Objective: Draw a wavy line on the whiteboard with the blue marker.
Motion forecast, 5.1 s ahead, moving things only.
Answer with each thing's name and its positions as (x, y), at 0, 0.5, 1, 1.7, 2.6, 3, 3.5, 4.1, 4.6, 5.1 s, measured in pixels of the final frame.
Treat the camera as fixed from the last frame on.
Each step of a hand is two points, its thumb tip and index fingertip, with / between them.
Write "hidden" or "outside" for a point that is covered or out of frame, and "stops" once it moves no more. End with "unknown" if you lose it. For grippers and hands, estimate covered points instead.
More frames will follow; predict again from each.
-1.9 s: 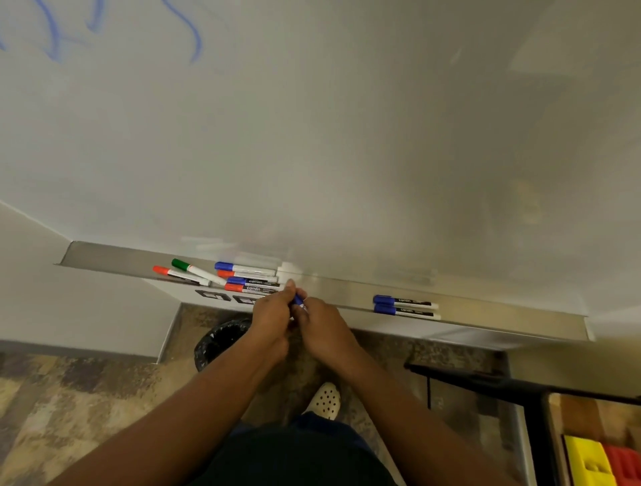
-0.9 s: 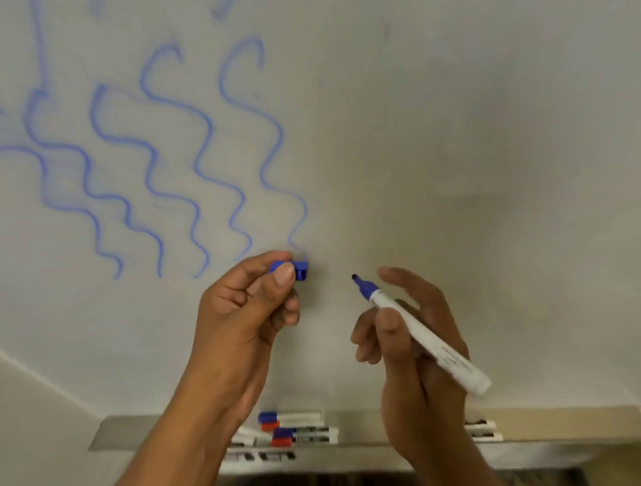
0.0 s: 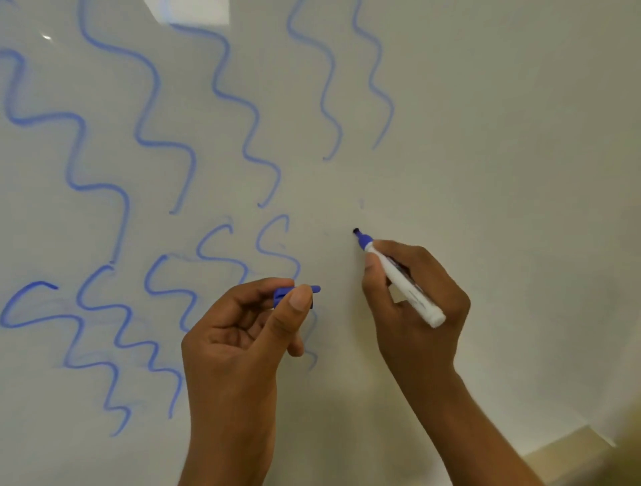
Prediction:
blue whiteboard marker: (401, 279) (412, 372) (418, 235) (467, 331) (480, 318) (499, 345) (538, 203) (509, 345) (474, 271) (472, 308)
blue marker cap: (294, 297) (309, 296) (322, 300) (328, 316) (344, 321) (355, 329) (370, 338) (375, 341) (381, 350) (345, 354)
left hand: (302, 300)/(294, 286) (318, 297)/(310, 286) (332, 302)/(322, 291) (354, 317)/(333, 306) (357, 320)/(349, 313) (367, 327)/(359, 319) (384, 337)/(373, 328) (389, 341)/(379, 331) (395, 349)/(385, 340) (356, 356)/(351, 348)
right hand: (375, 261)/(376, 254) (385, 353)/(379, 353) (397, 213)/(391, 214) (442, 308)/(434, 311) (454, 297)/(450, 296) (473, 323)/(463, 328) (506, 187)/(488, 199) (484, 324)/(475, 325) (443, 249)/(433, 259) (445, 287)/(435, 289)

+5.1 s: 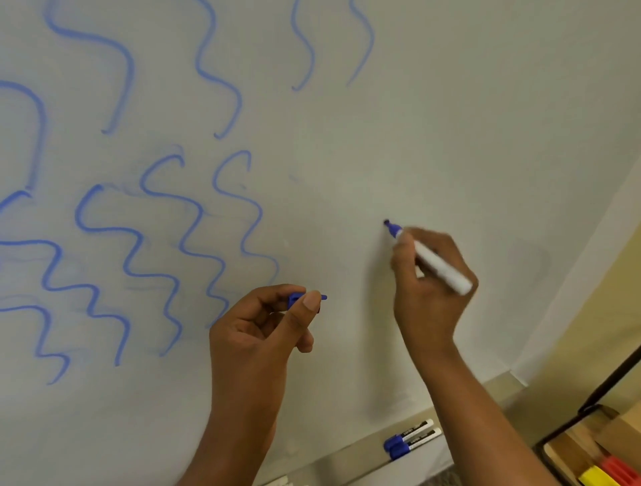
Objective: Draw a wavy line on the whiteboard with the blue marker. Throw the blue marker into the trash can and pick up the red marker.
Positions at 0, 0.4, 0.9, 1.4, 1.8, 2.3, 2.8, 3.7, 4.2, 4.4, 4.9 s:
blue whiteboard marker: (431, 259) (406, 354) (419, 371) (374, 350) (374, 352) (352, 395) (311, 462) outside stops
blue marker cap: (304, 300) (324, 312) (357, 335) (331, 315) (361, 318) (307, 376) outside hidden hidden hidden hidden
left hand: (315, 301)/(311, 294) (321, 303)/(331, 300) (347, 322)/(356, 318) (344, 319)/(341, 300) (362, 311)/(374, 297) (308, 372)/(313, 365) outside outside outside outside outside
right hand: (407, 240)/(398, 242) (378, 335)/(374, 338) (383, 355)/(384, 342) (376, 355)/(370, 341) (376, 337)/(356, 369) (351, 392)/(345, 385) outside/(254, 485) outside outside outside outside

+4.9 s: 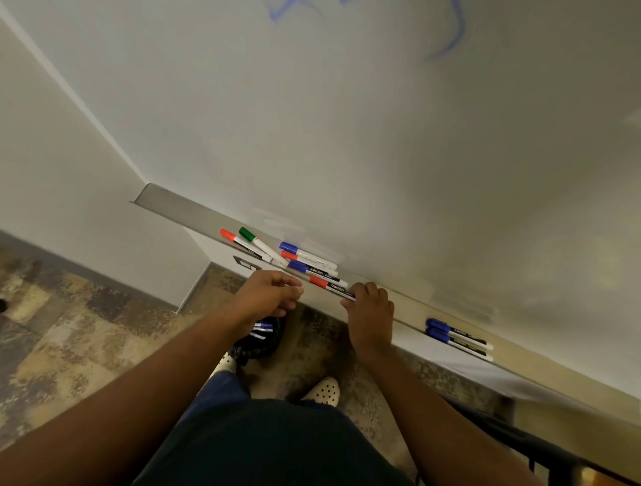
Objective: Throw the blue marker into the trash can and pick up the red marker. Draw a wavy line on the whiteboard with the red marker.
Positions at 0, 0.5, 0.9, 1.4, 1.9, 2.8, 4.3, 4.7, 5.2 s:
red whiteboard marker: (335, 289) (351, 302) (352, 299) (333, 325) (360, 289) hidden outside hidden outside
red marker cap: (319, 282) (328, 285) (343, 282) (347, 253) (353, 210) (398, 38) (431, 96) (439, 92) (453, 104)
left hand: (299, 288)/(302, 284) (329, 283)/(328, 283) (348, 282)/(355, 285) (277, 264)/(283, 267) (358, 198)/(362, 197) outside/(418, 13) (438, 59)/(446, 89) (443, 55)/(455, 79) (465, 65)/(469, 95)
right hand: (344, 300)/(352, 291) (356, 312)/(359, 308) (350, 292)/(340, 299) (328, 310)/(326, 334) (369, 293)/(357, 272) unknown

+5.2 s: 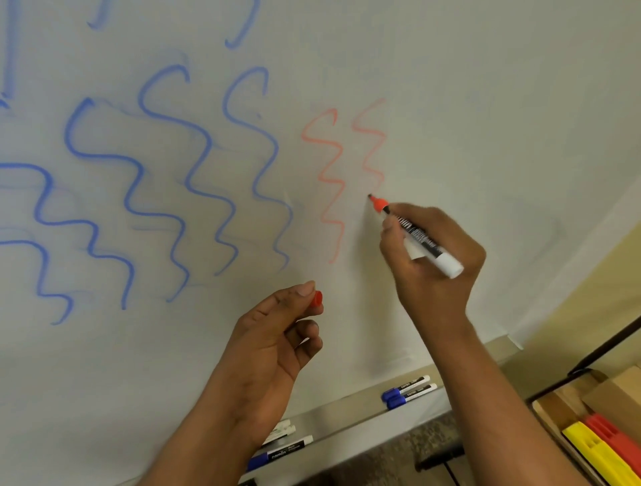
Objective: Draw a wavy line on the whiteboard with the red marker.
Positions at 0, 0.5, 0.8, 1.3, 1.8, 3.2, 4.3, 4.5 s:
red whiteboard marker: (417, 236) (438, 256) (490, 125) (461, 205) (442, 260) (483, 222) (467, 345) (459, 344)
red marker cap: (316, 299) (319, 301) (324, 301) (332, 303) (341, 304) (355, 315) (362, 314) (369, 317)
left hand: (313, 290)/(319, 291) (315, 293)/(319, 293) (320, 294)/(325, 293) (330, 295)/(332, 294) (340, 298)/(340, 298) (354, 307)/(357, 307) (356, 312)/(366, 304) (362, 316)/(372, 302)
right hand: (399, 217)/(396, 211) (412, 235)/(410, 232) (470, 105)/(465, 100) (439, 189)/(435, 183) (421, 245)/(420, 238) (465, 207)/(460, 203) (435, 329)/(426, 325) (430, 328)/(419, 319)

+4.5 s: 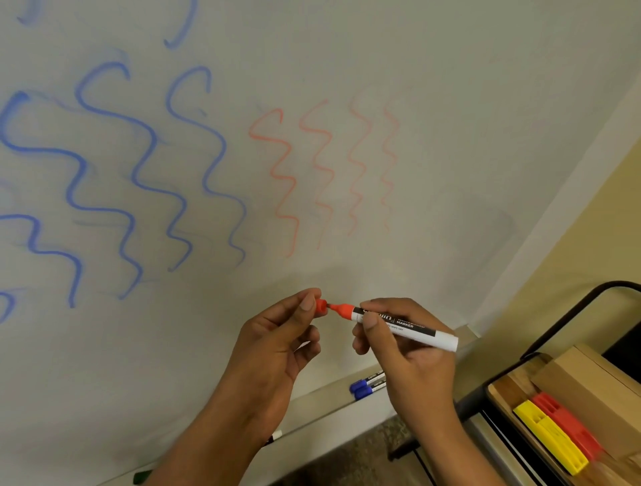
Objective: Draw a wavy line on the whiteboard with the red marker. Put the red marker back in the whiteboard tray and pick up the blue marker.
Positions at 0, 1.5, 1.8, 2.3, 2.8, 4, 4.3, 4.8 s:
red whiteboard marker: (396, 326) (335, 344) (344, 353) (332, 401) (329, 409) stops
red marker cap: (319, 307) (313, 340) (313, 354) (313, 414) (311, 420) stops
blue whiteboard marker: (252, 445) (252, 445) (252, 445) (252, 445) (252, 445) (240, 447) outside outside
blue marker cap: (228, 457) (228, 457) (228, 457) (228, 457) (228, 457) (222, 455) outside outside
left hand: (313, 306)/(324, 293) (324, 337)/(325, 334) (323, 350)/(317, 343) (315, 411)/(315, 408) (311, 414)/(312, 412) outside/(205, 485) (178, 474)/(189, 469) outside/(132, 483)
right hand: (371, 313)/(361, 305) (337, 337)/(342, 356) (363, 351)/(354, 349) (345, 392)/(338, 391) (344, 401)/(335, 401) (265, 443)/(257, 433) outside outside

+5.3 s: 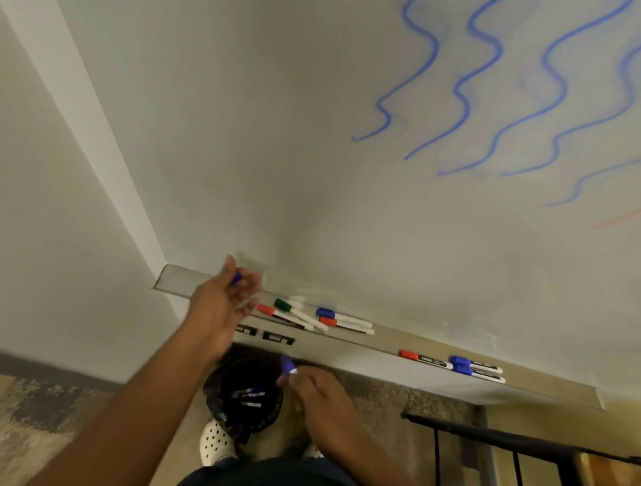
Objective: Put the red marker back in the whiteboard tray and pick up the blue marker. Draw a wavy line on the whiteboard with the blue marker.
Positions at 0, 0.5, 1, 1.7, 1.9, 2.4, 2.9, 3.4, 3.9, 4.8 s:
blue whiteboard marker: (295, 381) (523, 337) outside outside outside (372, 260) (332, 221) (311, 234) (313, 253) (378, 250)
blue marker cap: (236, 278) (484, 268) outside outside outside (334, 151) (264, 167) (235, 161) (232, 157) (236, 174)
left hand: (232, 259)/(248, 275) (458, 255)/(467, 256) outside outside outside/(623, 128) (338, 126)/(341, 146) (277, 149)/(279, 165) (256, 144)/(258, 163) (251, 142)/(257, 159) (258, 164)/(263, 180)
right hand: (295, 367)/(278, 376) (470, 319)/(516, 310) outside outside outside (359, 224)/(368, 222) (330, 196)/(343, 192) (314, 210)/(320, 208) (315, 232)/(321, 228) (383, 223)/(389, 222)

